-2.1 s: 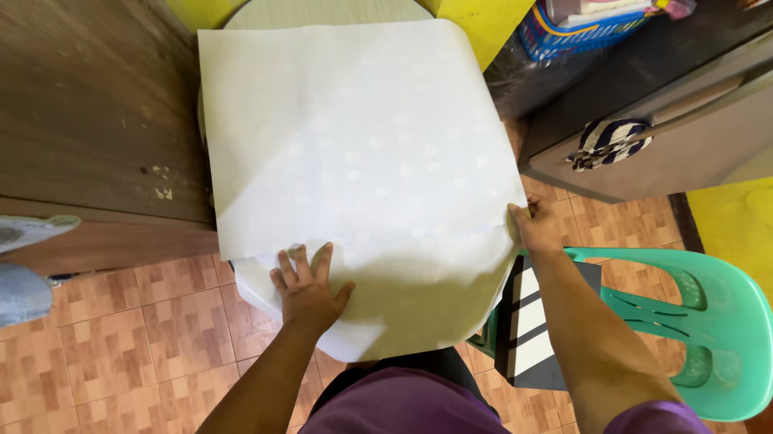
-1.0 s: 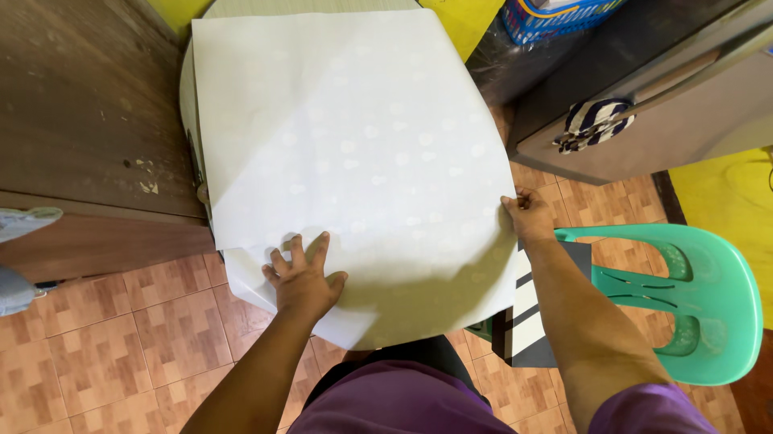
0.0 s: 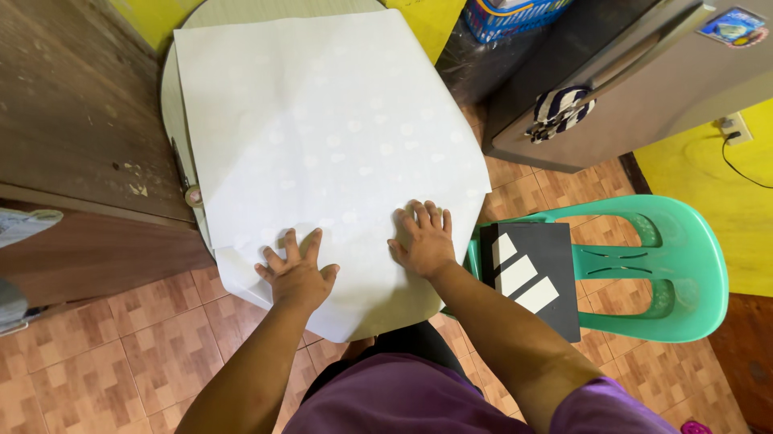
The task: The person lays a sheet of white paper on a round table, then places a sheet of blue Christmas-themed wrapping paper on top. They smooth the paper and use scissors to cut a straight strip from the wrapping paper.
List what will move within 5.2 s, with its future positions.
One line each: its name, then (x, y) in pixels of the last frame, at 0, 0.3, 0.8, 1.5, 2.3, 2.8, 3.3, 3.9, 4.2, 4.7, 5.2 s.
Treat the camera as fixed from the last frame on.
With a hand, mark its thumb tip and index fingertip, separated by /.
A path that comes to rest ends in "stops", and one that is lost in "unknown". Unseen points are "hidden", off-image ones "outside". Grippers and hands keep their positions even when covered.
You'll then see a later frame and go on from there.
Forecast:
blue Christmas wrapping paper sheet with white back: (326, 125) (326, 125) (326, 125) (326, 125) (326, 125) (326, 120) (338, 127) (378, 116) (477, 102) (578, 128) (566, 184)
white paper sheet with faint pattern: (358, 280) (358, 280) (358, 280) (358, 280) (358, 280) (351, 271) (374, 259) (362, 237) (333, 196) (329, 143) (309, 136)
left hand: (336, 270)/(318, 233) (339, 270)/(319, 232) (342, 271)/(322, 234) (341, 270)/(320, 234) (341, 268)/(321, 233) (325, 266)/(330, 232) (346, 265)/(337, 237) (376, 266)/(341, 242) (366, 243)/(332, 221) (355, 188)/(315, 170) (342, 218)/(317, 183)
right hand: (393, 244)/(401, 211) (394, 245)/(401, 211) (398, 245)/(402, 212) (398, 244)/(401, 209) (400, 244)/(404, 210) (475, 192)/(483, 193) (482, 152)/(488, 155) (503, 79)/(506, 75) (599, 69)/(609, 60) (588, 167)/(603, 158) (579, 216)/(591, 210)

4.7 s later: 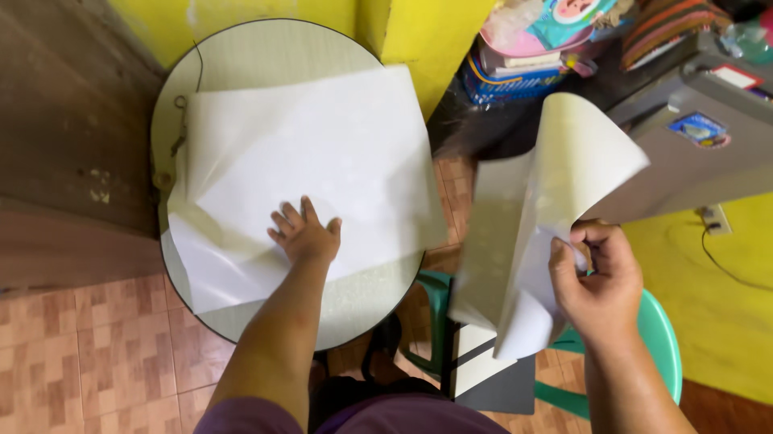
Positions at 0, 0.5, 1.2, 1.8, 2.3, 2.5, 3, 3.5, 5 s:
blue Christmas wrapping paper sheet with white back: (543, 217) (521, 276) (440, 289) (427, 267) (333, 275) (296, 246) (408, 228) (392, 261) (315, 282)
white paper sheet with faint pattern: (308, 183) (296, 177) (291, 175) (278, 114) (266, 170) stops
left hand: (338, 220)/(301, 197) (319, 250)/(299, 212) (264, 236)/(285, 205) (262, 190)/(258, 142) (300, 237)/(287, 202) (276, 232)/(296, 228) (274, 231)/(339, 257) (296, 212)/(311, 218) (158, 302)/(173, 288)
right hand: (558, 247)/(574, 240) (543, 295)/(556, 292) (477, 301)/(492, 298) (471, 315)/(485, 309) (358, 230)/(372, 224) (337, 147)/(356, 132) (580, 262)/(573, 242) (494, 329)/(496, 326) (463, 340)/(454, 321)

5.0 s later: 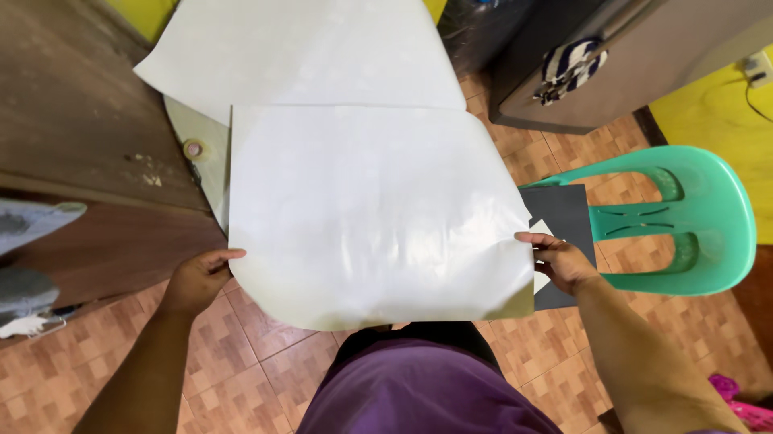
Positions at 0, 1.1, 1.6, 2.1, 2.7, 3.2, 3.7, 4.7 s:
blue Christmas wrapping paper sheet with white back: (377, 217) (362, 235) (357, 233) (359, 230) (367, 200) (374, 185) (364, 184) (377, 183)
left hand: (236, 267)/(245, 253) (198, 299)/(212, 290) (208, 297)/(215, 294) (216, 296)/(221, 294) (221, 261)/(224, 258) (232, 230)/(232, 235) (232, 228)/(224, 234) (395, 145)/(383, 113)
right hand: (531, 252)/(518, 238) (529, 247)/(520, 245) (520, 292)/(500, 266) (518, 277)/(514, 269) (531, 203)/(528, 200) (520, 167)/(528, 170) (512, 157)/(518, 154) (503, 156)/(507, 155)

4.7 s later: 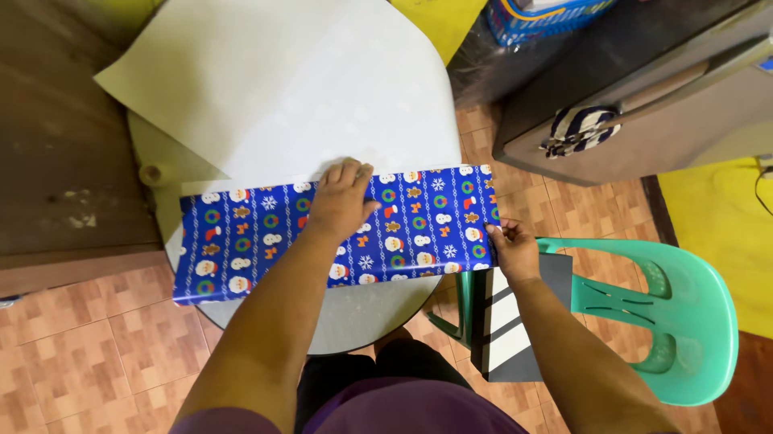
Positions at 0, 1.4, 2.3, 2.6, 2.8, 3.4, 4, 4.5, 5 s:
blue Christmas wrapping paper sheet with white back: (353, 235) (350, 226) (350, 225) (347, 226) (349, 226) (372, 254) (409, 305) (448, 385) (534, 412)
left hand: (377, 204)/(370, 167) (374, 193)/(368, 171) (374, 192)/(372, 169) (370, 193)/(370, 170) (367, 190)/(368, 168) (462, 181)/(455, 166) (472, 255)/(502, 213) (484, 278)/(497, 236) (586, 282)/(606, 231)
right hand: (489, 226)/(494, 223) (488, 228)/(492, 225) (487, 227)/(491, 226) (489, 202)/(484, 204) (489, 194)/(488, 197) (483, 208)/(488, 204) (542, 292)/(553, 275) (585, 315)/(609, 295) (701, 355)/(771, 318)

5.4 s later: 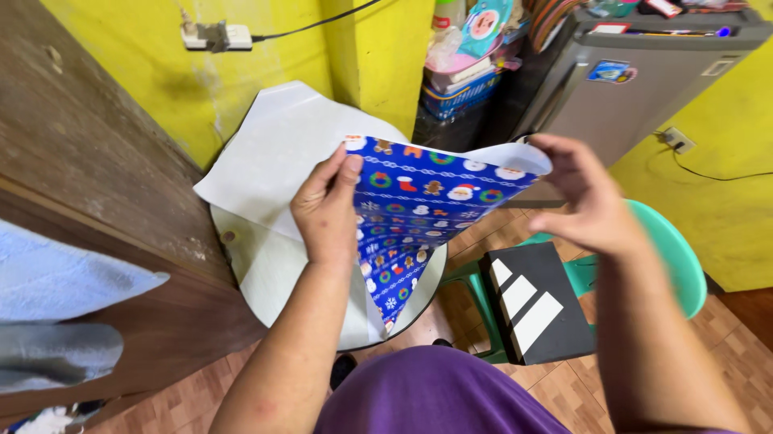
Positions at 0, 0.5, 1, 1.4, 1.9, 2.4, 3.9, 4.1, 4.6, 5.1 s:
blue Christmas wrapping paper sheet with white back: (411, 223) (422, 225) (418, 225) (416, 219) (413, 218) (413, 219) (400, 245) (401, 246) (404, 255) (407, 256)
left hand: (357, 164)/(348, 148) (346, 155)/(338, 141) (334, 158)/(325, 143) (334, 158)/(327, 144) (330, 157)/(323, 144) (331, 157)/(323, 144) (326, 213)/(315, 204) (330, 214)/(321, 206) (346, 213)/(339, 206) (350, 212)/(345, 206)
right hand: (527, 225)/(536, 139) (509, 175)/(516, 155) (518, 157)/(521, 148) (521, 138)/(523, 137) (512, 131)/(513, 130) (523, 135)/(524, 131) (497, 138)/(498, 134) (503, 138)/(504, 134) (522, 146)/(522, 143) (525, 146)/(523, 143)

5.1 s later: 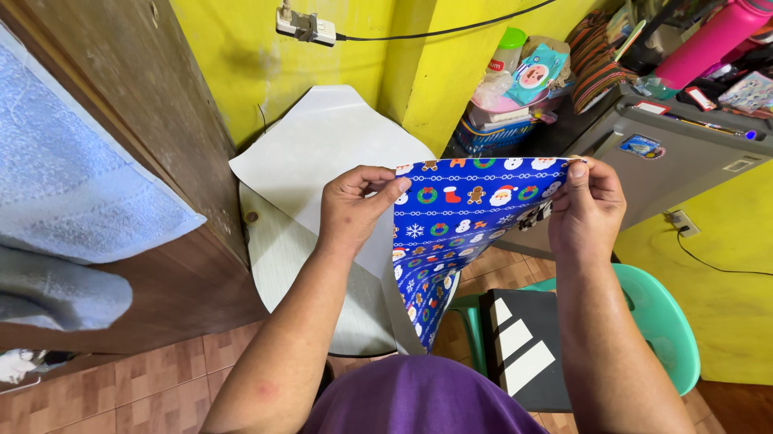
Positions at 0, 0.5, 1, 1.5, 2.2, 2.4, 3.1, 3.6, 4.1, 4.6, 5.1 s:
blue Christmas wrapping paper sheet with white back: (444, 241) (443, 244) (455, 268) (466, 269) (451, 261) (459, 256) (464, 184) (452, 168) (435, 167) (405, 255) (400, 253)
left hand: (404, 185)/(400, 179) (399, 187)/(392, 173) (490, 171)/(482, 146) (489, 157)/(479, 153) (491, 139)/(476, 137) (490, 155)/(478, 128) (376, 213)/(414, 173) (423, 158)/(418, 151) (395, 106)/(400, 112) (360, 209)/(365, 216) (372, 234)/(362, 225)
right hand: (580, 166)/(578, 164) (577, 173)/(576, 170) (495, 167)/(493, 161) (496, 167)/(500, 161) (507, 200)/(508, 191) (505, 191)/(504, 186) (557, 133)/(556, 134) (553, 102)/(551, 108) (495, 162)/(493, 162) (444, 239)/(443, 242) (435, 270)/(450, 265)

